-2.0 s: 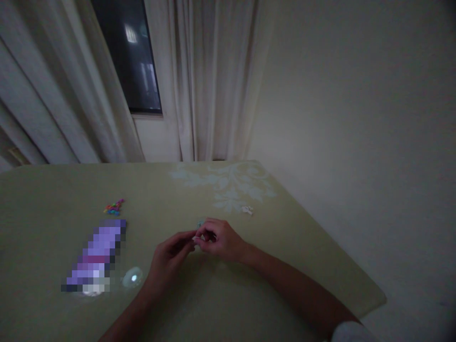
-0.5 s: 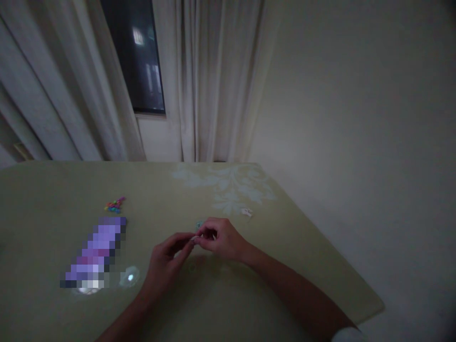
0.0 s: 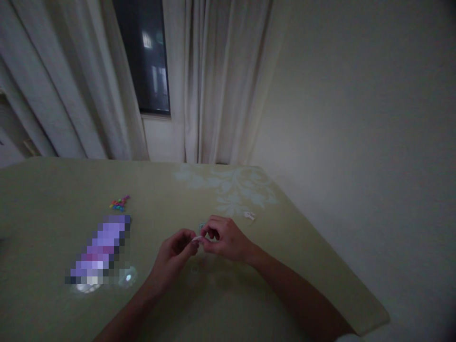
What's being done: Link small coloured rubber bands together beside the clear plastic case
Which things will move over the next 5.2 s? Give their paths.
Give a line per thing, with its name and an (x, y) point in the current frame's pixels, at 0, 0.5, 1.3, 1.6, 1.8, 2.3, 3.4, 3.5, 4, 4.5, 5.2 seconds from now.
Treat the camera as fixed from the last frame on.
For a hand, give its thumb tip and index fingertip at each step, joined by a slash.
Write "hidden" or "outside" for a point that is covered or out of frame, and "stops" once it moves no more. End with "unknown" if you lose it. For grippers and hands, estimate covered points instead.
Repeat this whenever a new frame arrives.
pale pink rubber band: (198, 239) (210, 221) (210, 229) (210, 231) (209, 231) (210, 233) hidden hidden hidden hidden hidden
left hand: (201, 239)/(198, 245) (191, 256)/(194, 260) (194, 262)/(195, 267) (193, 263)/(195, 267) (191, 263)/(192, 270) (198, 227)/(200, 230) (200, 256)/(205, 264) (200, 256)/(204, 265) (193, 259)/(193, 265) (193, 262)/(193, 269) (203, 251)/(211, 254)
right hand: (200, 242)/(202, 239) (210, 222)/(211, 222) (211, 225)/(211, 226) (213, 225)/(212, 228) (214, 225)/(212, 228) (217, 224)/(215, 224) (217, 259)/(218, 255) (217, 260)/(219, 255) (211, 265)/(210, 261) (202, 272)/(206, 265) (219, 258)/(218, 253)

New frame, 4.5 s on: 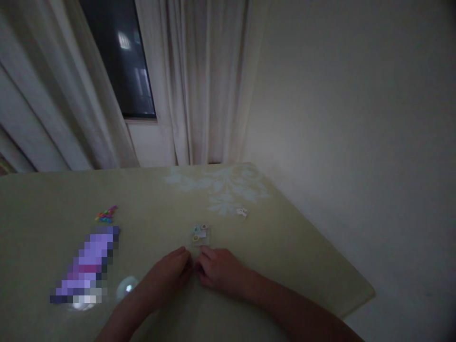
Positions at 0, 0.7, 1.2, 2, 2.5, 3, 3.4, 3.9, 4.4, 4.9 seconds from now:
clear plastic case: (201, 235) (201, 235) (201, 235) (201, 235) (201, 235) (201, 235) (201, 235) (200, 235) (203, 243) (202, 247)
clear lid with white decoration: (242, 212) (242, 212) (242, 212) (242, 212) (242, 212) (242, 212) (242, 212) (242, 212) (234, 214) (203, 242)
purple rubber band: (208, 254) (211, 249) (210, 250) (207, 243) (206, 243) (206, 247) (205, 243) (204, 238) (207, 246) hidden
left hand: (188, 265)/(188, 272) (197, 253)/(205, 255) (192, 256)/(197, 259) (203, 247)/(206, 250) (205, 249)/(208, 248) (205, 249)/(206, 245) (198, 242)/(202, 238) (195, 246)/(198, 226) (198, 254)/(197, 227) (198, 257)/(202, 234)
right hand: (197, 274)/(201, 267) (214, 258)/(212, 254) (212, 258)/(212, 254) (207, 241)/(206, 249) (207, 242)/(207, 248) (206, 246)/(205, 250) (206, 243)/(207, 245) (204, 236)/(205, 240) (229, 226)/(228, 211) (206, 261)/(198, 241)

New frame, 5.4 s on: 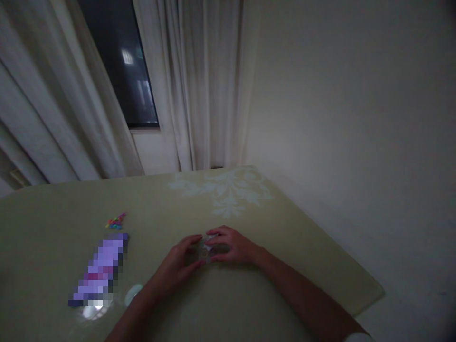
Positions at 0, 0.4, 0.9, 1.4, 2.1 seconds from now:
clear plastic case: (207, 250) (206, 251) (207, 251) (210, 250) (241, 214)
clear lid with white decoration: (208, 245) (207, 245) (207, 246) (209, 243) (240, 209)
right hand: (212, 263)/(204, 244) (211, 264)/(204, 246) (213, 265)/(206, 248) (212, 263)/(205, 252) (239, 213)/(235, 208)

